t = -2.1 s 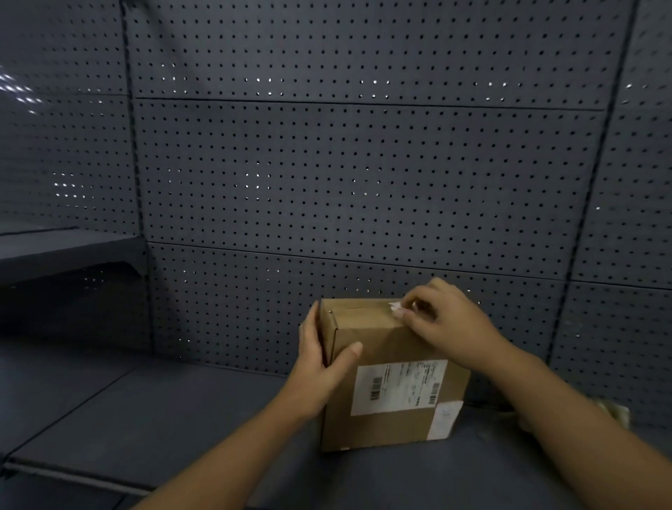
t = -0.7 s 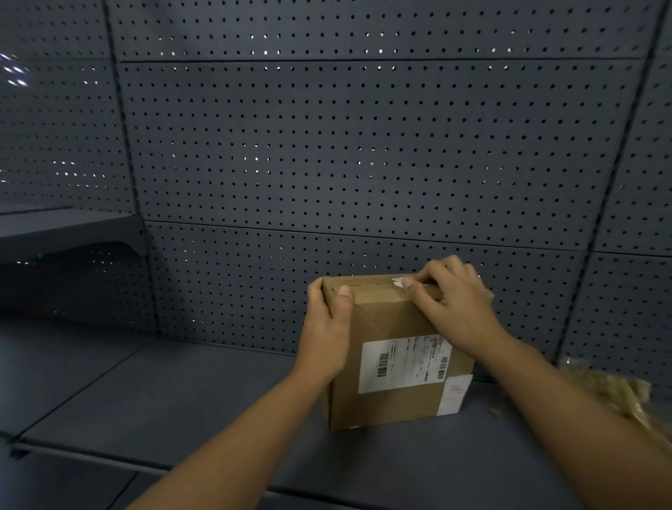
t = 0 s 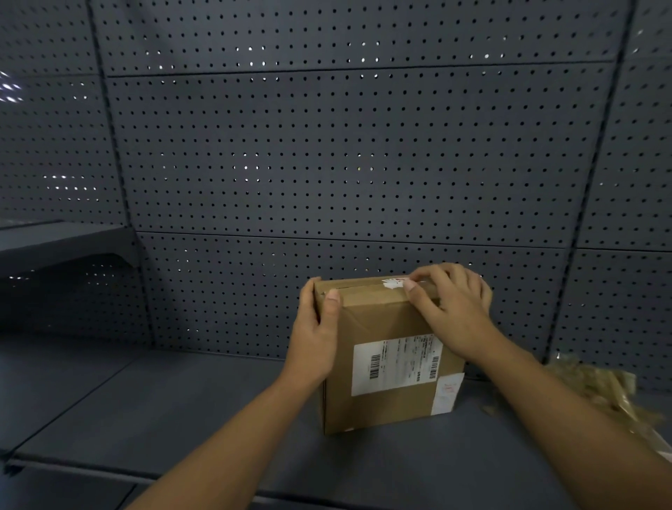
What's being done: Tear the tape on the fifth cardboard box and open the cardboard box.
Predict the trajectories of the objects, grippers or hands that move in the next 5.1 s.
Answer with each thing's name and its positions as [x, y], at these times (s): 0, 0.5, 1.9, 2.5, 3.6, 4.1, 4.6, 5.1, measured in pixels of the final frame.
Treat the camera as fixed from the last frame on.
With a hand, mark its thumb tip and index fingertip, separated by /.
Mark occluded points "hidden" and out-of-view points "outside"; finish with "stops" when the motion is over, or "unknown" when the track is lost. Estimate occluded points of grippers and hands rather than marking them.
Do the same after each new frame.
brown cardboard box with white labels: [391, 354] [392, 354] [394, 349] [399, 350] [423, 336] [411, 330] [415, 329] [419, 333]
left hand: [332, 290]/[325, 276] [328, 282]/[313, 267] [344, 272]/[345, 270] [420, 294]/[391, 270] [416, 342]/[395, 271] [406, 333]/[381, 270] [412, 330]/[392, 267] [426, 333]/[400, 269]
right hand: [411, 282]/[410, 279] [414, 276]/[425, 278] [427, 282]/[453, 271] [464, 280]/[469, 286] [473, 310]/[472, 307] [471, 317]/[465, 315] [470, 312]/[467, 309] [480, 315]/[474, 317]

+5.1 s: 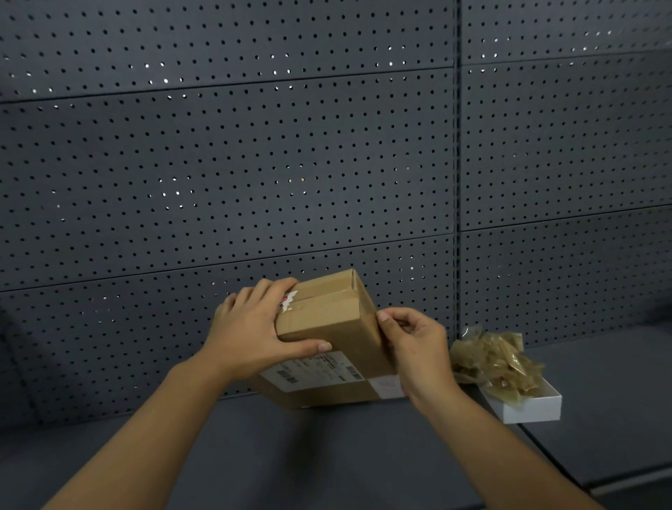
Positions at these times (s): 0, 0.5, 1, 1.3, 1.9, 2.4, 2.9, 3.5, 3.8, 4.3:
brown cardboard box with white labels: [326, 343] [327, 345] [330, 346] [331, 346] [320, 346] [317, 343] [310, 340] stops
left hand: [325, 343]/[301, 281] [336, 343]/[308, 283] [340, 345]/[313, 284] [341, 344]/[314, 283] [323, 345]/[305, 286] [310, 337]/[298, 280] [299, 334]/[288, 280] stops
right hand: [382, 312]/[376, 314] [389, 315]/[382, 317] [393, 319]/[388, 316] [393, 322]/[389, 318] [386, 321]/[379, 323] [377, 337]/[371, 318] [366, 328]/[360, 314] [366, 321]/[359, 311] [362, 330]/[357, 313] [362, 325]/[356, 318]

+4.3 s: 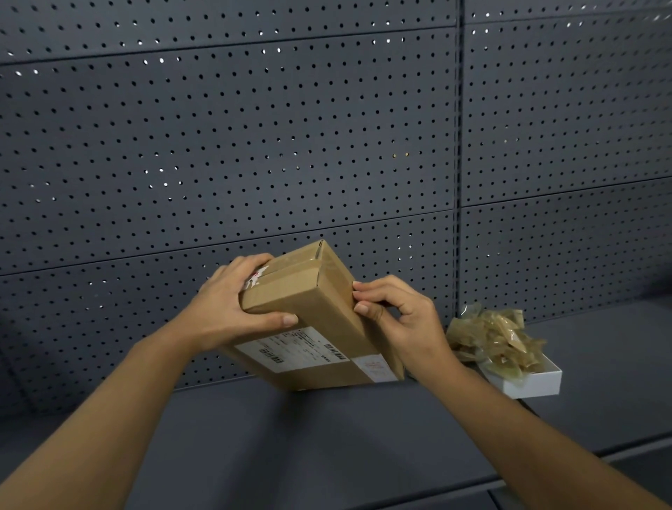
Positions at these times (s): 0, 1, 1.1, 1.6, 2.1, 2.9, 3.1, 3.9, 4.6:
left hand: [291, 317]/[279, 261] [294, 316]/[283, 259] [295, 318]/[286, 261] [284, 322]/[277, 264] [294, 315]/[283, 256] [285, 320]/[276, 259] [285, 318]/[279, 259] [276, 314]/[270, 257] [278, 314]/[272, 256]
right hand: [361, 305]/[355, 298] [364, 296]/[357, 297] [365, 294]/[358, 296] [357, 303]/[351, 288] [363, 300]/[355, 285] [352, 302]/[345, 292] [352, 296]/[347, 293] [342, 302]/[336, 287] [343, 301]/[337, 298]

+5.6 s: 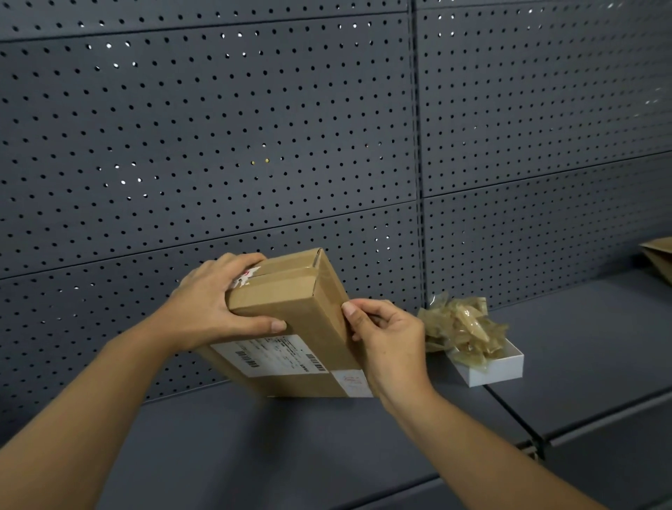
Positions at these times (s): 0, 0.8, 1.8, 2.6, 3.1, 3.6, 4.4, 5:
brown cardboard box with white labels: [289, 331] [304, 334] [304, 333] [303, 334] [302, 335] [301, 337] stops
left hand: [279, 323]/[273, 260] [319, 321]/[303, 258] [323, 321]/[304, 258] [323, 322]/[304, 260] [321, 325]/[303, 260] [320, 327]/[303, 261] [318, 331]/[300, 261] [315, 332]/[299, 263]
right hand: [346, 305]/[346, 304] [373, 311]/[367, 315] [374, 308]/[366, 314] [375, 304]/[358, 321] [376, 311]/[364, 327] [373, 308]/[359, 323] [370, 303]/[364, 323] [374, 308]/[362, 327]

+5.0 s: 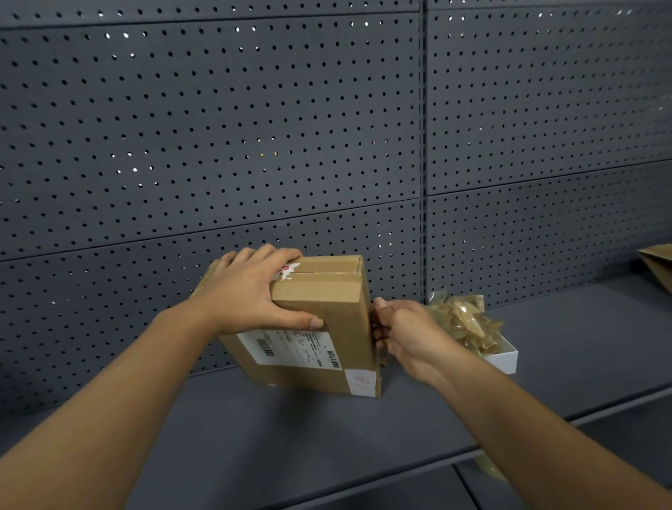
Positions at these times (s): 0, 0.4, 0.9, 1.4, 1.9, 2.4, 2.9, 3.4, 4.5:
strip of clear packing tape: [328, 272] [328, 272] [328, 272] [363, 281] [368, 285] [362, 272] [361, 274] [359, 277] [350, 275]
right hand: [375, 301]/[362, 319] [369, 298]/[365, 313] [376, 298]/[370, 310] [381, 302]/[380, 308] [387, 302]/[390, 306] [368, 275]/[366, 291] [372, 276]/[370, 295] [371, 280]/[372, 290] [359, 277]/[387, 272]

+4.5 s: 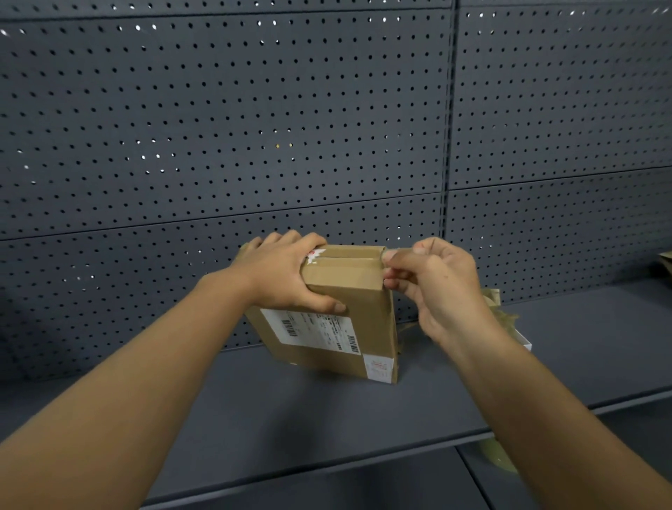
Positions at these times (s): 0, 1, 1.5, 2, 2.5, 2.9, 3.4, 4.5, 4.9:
brown cardboard box with white labels: [324, 315] [324, 306] [325, 301] [325, 299] [325, 296] [325, 298] [323, 300] [324, 300] [325, 307]
strip of clear packing tape: [380, 258] [384, 237] [399, 226] [391, 221] [379, 218] [372, 220] [357, 218] [337, 205] [280, 250]
left hand: [345, 306]/[331, 249] [357, 258]/[348, 221] [404, 248]/[389, 248] [397, 230]/[391, 240] [390, 226]/[386, 243] [374, 225]/[374, 240] [370, 222]/[362, 244] [338, 204]/[349, 231] [239, 201]/[259, 219]
right hand: [385, 262]/[413, 257] [391, 238]/[397, 235] [412, 242]/[404, 230] [405, 245]/[410, 214] [397, 242]/[400, 248] [393, 242]/[403, 247] [375, 223]/[376, 239] [379, 230]/[367, 230] [378, 227]/[363, 232]

